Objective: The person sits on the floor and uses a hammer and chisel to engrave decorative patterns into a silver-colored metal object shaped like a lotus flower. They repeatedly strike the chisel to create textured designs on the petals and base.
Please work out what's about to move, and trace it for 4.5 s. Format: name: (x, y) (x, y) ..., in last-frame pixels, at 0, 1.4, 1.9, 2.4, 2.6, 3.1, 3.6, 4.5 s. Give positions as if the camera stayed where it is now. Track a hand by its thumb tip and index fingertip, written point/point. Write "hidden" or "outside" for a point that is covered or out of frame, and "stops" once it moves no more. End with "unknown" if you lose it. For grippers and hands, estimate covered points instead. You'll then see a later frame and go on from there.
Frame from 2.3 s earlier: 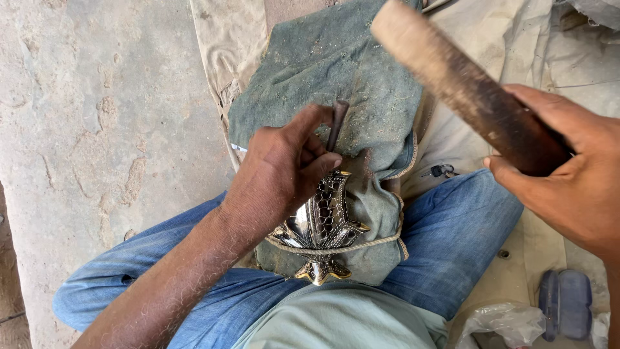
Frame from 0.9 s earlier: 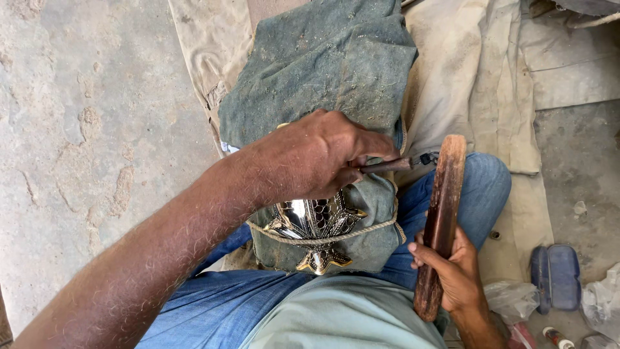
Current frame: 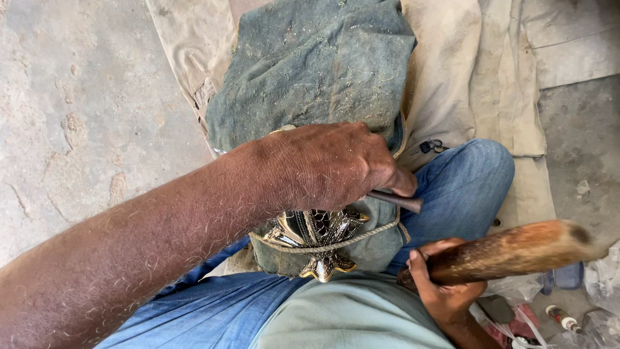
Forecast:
wooden mallet stick: (494, 256) (475, 250) (437, 232) (498, 219) (474, 222) (484, 232) (500, 273) (507, 285)
small metal chisel: (387, 198) (378, 202) (373, 199) (348, 147) (291, 183) (372, 214) (375, 227) (371, 233)
left hand: (380, 177)/(421, 187) (378, 180)/(408, 197) (357, 187)/(397, 197) (327, 174)/(353, 138) (298, 213)/(297, 173) (367, 225)/(398, 198) (375, 225)/(398, 224) (370, 221)/(390, 229)
right hand: (415, 251)/(436, 241) (412, 249)/(428, 245) (412, 247)/(433, 242) (438, 231)/(458, 221) (438, 226)/(453, 214) (428, 277)/(447, 260) (438, 274)/(452, 265) (436, 265)/(451, 265)

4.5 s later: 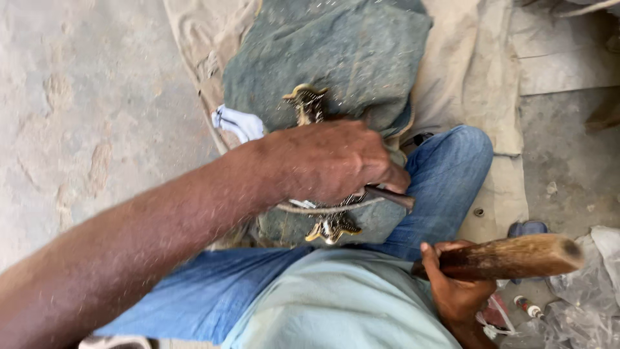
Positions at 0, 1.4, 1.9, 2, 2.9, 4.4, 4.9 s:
wooden mallet stick: (494, 260) (556, 153) (451, 133) (473, 102) (472, 208) (448, 206) (446, 214)
small metal chisel: (384, 195) (322, 145) (322, 155) (313, 146) (411, 148) (293, 212) (307, 187)
engraved metal vase: (322, 165) (322, 165) (322, 165) (322, 165) (322, 165) (333, 173) (354, 163)
left hand: (384, 182)/(401, 193) (326, 170)/(315, 135) (329, 166)/(321, 135) (326, 161)/(319, 131) (400, 135)/(435, 141) (309, 216)/(306, 184) (314, 188)/(327, 167)
right hand: (429, 242)/(442, 243) (471, 204)/(507, 168) (512, 155)/(523, 97) (519, 160)/(536, 103) (434, 235)/(459, 221) (424, 213)/(446, 182) unknown

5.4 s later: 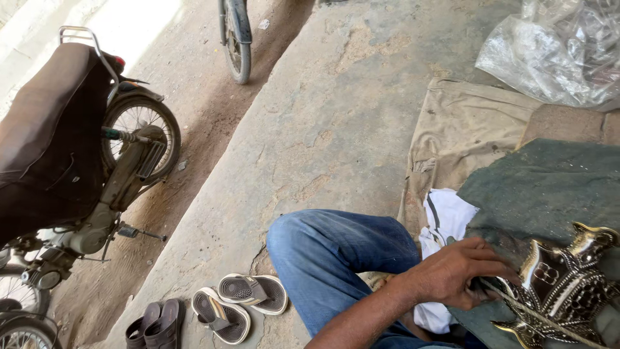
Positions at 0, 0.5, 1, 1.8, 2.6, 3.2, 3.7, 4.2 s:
small metal chisel: (477, 285) (441, 239) (449, 232) (548, 255) (520, 229) (515, 238) (534, 231) outside
engraved metal vase: (562, 288) (593, 301) stops
left hand: (490, 305)/(515, 280) (454, 240)/(465, 232) (455, 243)/(462, 231) (549, 276)/(554, 262) (532, 256)/(531, 236) (523, 252)/(518, 241) (550, 250)/(546, 227) outside
right hand: (509, 324)/(531, 314) outside outside outside outside (539, 339)/(549, 335) outside outside

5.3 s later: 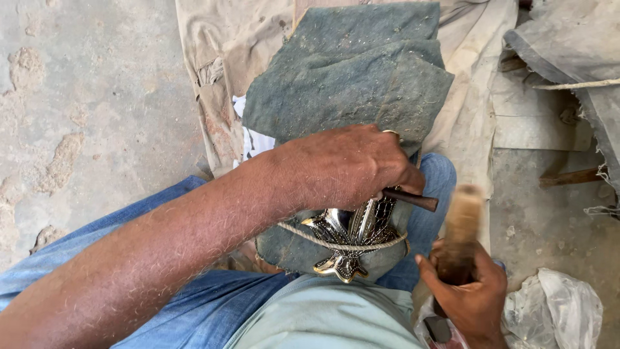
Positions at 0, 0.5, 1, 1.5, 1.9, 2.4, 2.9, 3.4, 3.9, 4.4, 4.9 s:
wooden mallet stick: (458, 247) (507, 236) (534, 232) (470, 82) (460, 72) (555, 109) (525, 202) (499, 232) (450, 244) (483, 262) (559, 183)
small metal chisel: (405, 197) (405, 191) (365, 147) (336, 148) (353, 143) (359, 150) (398, 188) (400, 204) (402, 216) (351, 172) (316, 166)
left hand: (391, 177)/(423, 186) (380, 180)/(420, 178) (362, 175)/(372, 143) (354, 168)/(336, 144) (366, 171)/(349, 138) (371, 183)/(364, 144) (385, 206)/(405, 168) (386, 218)/(417, 189) (386, 225)/(419, 209) (351, 200)/(355, 169) (333, 190)/(320, 168)
right hand: (425, 264)/(440, 254) (434, 252)/(449, 242) (464, 237)/(479, 227) (513, 133)/(524, 83) (517, 121)/(495, 68) (528, 181)/(559, 132) (467, 249)/(478, 219) (449, 259)/(461, 240) (425, 262)/(441, 250) (400, 262)/(414, 250) (477, 239)/(505, 176)

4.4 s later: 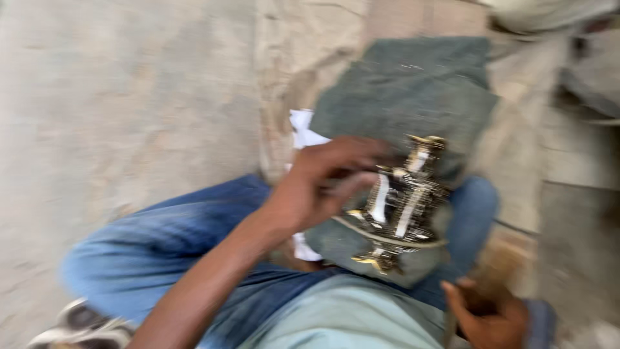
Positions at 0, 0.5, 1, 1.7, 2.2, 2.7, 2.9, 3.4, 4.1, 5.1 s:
wooden mallet stick: (494, 276) (562, 176) (383, 123) (373, 150) (363, 104) (385, 75) (408, 91) (341, 72) (350, 109) (477, 112)
small metal chisel: (373, 163) (340, 159) (348, 162) (343, 183) (344, 147) (353, 141) (364, 141) (340, 146) (342, 156) (383, 139)
left hand: (371, 189)/(377, 160) (354, 181)/(344, 161) (356, 183)/(342, 164) (355, 192)/(337, 184) (355, 160)/(340, 138) (364, 163)/(348, 132) (369, 165)/(358, 128) (361, 164)/(340, 147) (359, 164)/(340, 161) (380, 167)/(378, 126)
right hand: (410, 271)/(425, 260) (486, 228)/(514, 172) (450, 130)/(404, 76) (436, 143)/(405, 82) (442, 131)/(415, 52) (504, 128)/(441, 69) (498, 118)/(450, 67) (451, 120)/(417, 63) (460, 144)/(447, 97) (530, 150)/(512, 100)

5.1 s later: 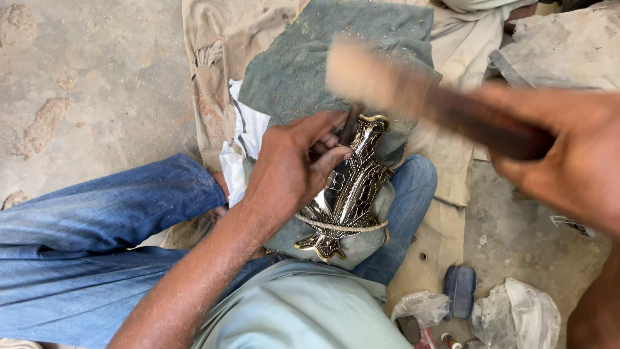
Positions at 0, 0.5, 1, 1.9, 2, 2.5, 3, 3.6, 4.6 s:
wooden mallet stick: (441, 102) (461, 189) (493, 199) (404, 108) (423, 50) (438, 45) (370, 78) (444, 137) (482, 263)
small metal chisel: (349, 128) (378, 157) (346, 138) (319, 139) (315, 140) (310, 139) (324, 133) (364, 140) (387, 194)
left hand: (346, 157)/(344, 114) (365, 172)/(390, 143) (347, 159)/(352, 117) (332, 161)/(315, 132) (331, 163)/(313, 135) (328, 156)/(309, 142) (337, 159)/(321, 128) (354, 163)/(366, 123) (371, 175)/(401, 187)
right hand: (488, 141)/(474, 91) (455, 217)/(481, 192) (444, 230)/(471, 196) (469, 116)/(435, 65) (465, 110)/(443, 59) (428, 105)/(442, 70) (453, 109)/(443, 84) (473, 183)/(478, 161) (419, 243)/(433, 244)

